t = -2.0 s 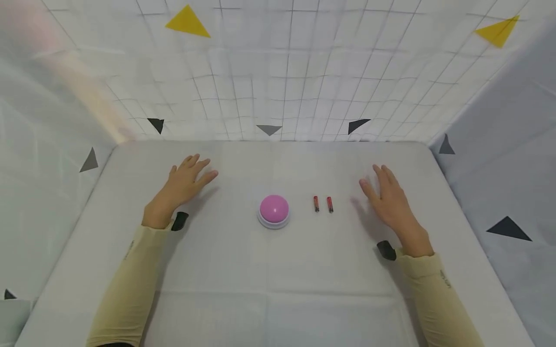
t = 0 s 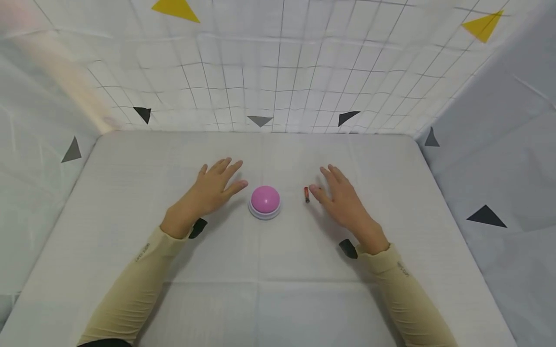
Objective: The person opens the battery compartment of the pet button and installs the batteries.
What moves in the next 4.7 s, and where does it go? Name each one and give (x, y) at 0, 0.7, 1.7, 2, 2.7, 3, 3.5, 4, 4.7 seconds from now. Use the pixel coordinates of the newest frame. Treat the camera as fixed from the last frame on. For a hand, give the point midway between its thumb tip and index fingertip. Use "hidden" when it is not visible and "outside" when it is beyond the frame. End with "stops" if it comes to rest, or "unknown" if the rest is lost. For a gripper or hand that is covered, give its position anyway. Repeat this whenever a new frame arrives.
left hand: (249, 173) (263, 185) (273, 201) (273, 203) (276, 208) (278, 209) (279, 209) (280, 210) (280, 203)
right hand: (322, 178) (304, 186) (293, 191) (292, 193) (294, 196) (294, 198) (289, 200) (282, 203) (279, 205)

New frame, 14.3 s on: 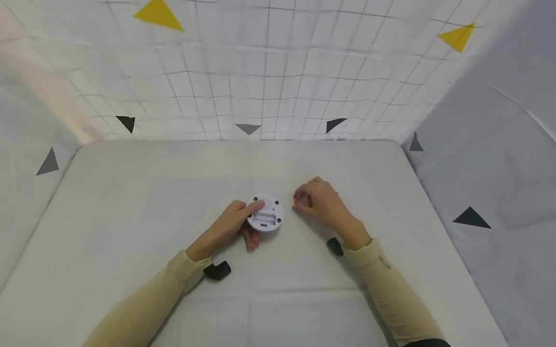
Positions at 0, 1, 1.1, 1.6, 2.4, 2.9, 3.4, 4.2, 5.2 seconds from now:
red and black battery: (296, 200) (292, 200) (290, 201) (283, 209) (273, 217) (269, 219) (264, 218) (261, 217) (259, 217)
right hand: (301, 202) (297, 201) (296, 202) (288, 211) (280, 219) (274, 221) stops

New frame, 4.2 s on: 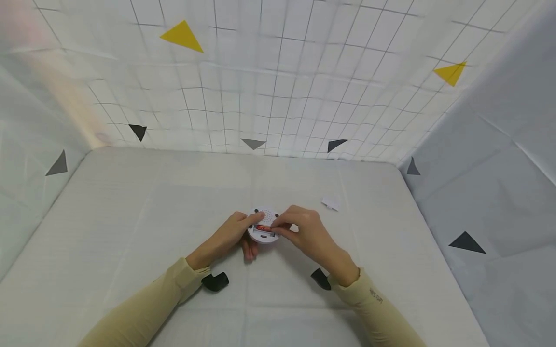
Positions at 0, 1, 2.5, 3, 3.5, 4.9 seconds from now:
red and black battery: (311, 214) (311, 214) (311, 214) (313, 220) (309, 222) (290, 219)
right hand: (279, 230) (276, 231) (313, 209) (322, 213) (313, 221) (293, 221)

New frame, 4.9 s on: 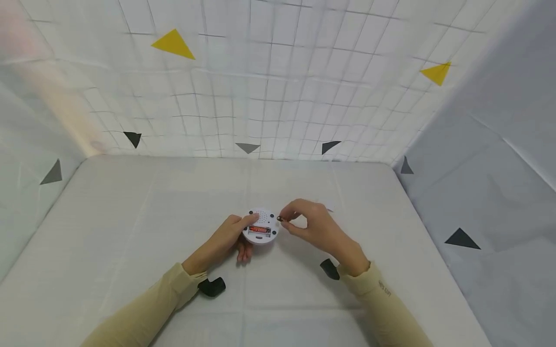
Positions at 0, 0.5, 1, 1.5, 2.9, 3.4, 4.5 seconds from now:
red and black battery: (282, 219) (272, 225) (264, 231) (259, 233) stops
right hand: (288, 222) (277, 228) (267, 233) (261, 237) (261, 244) (265, 237) (292, 209)

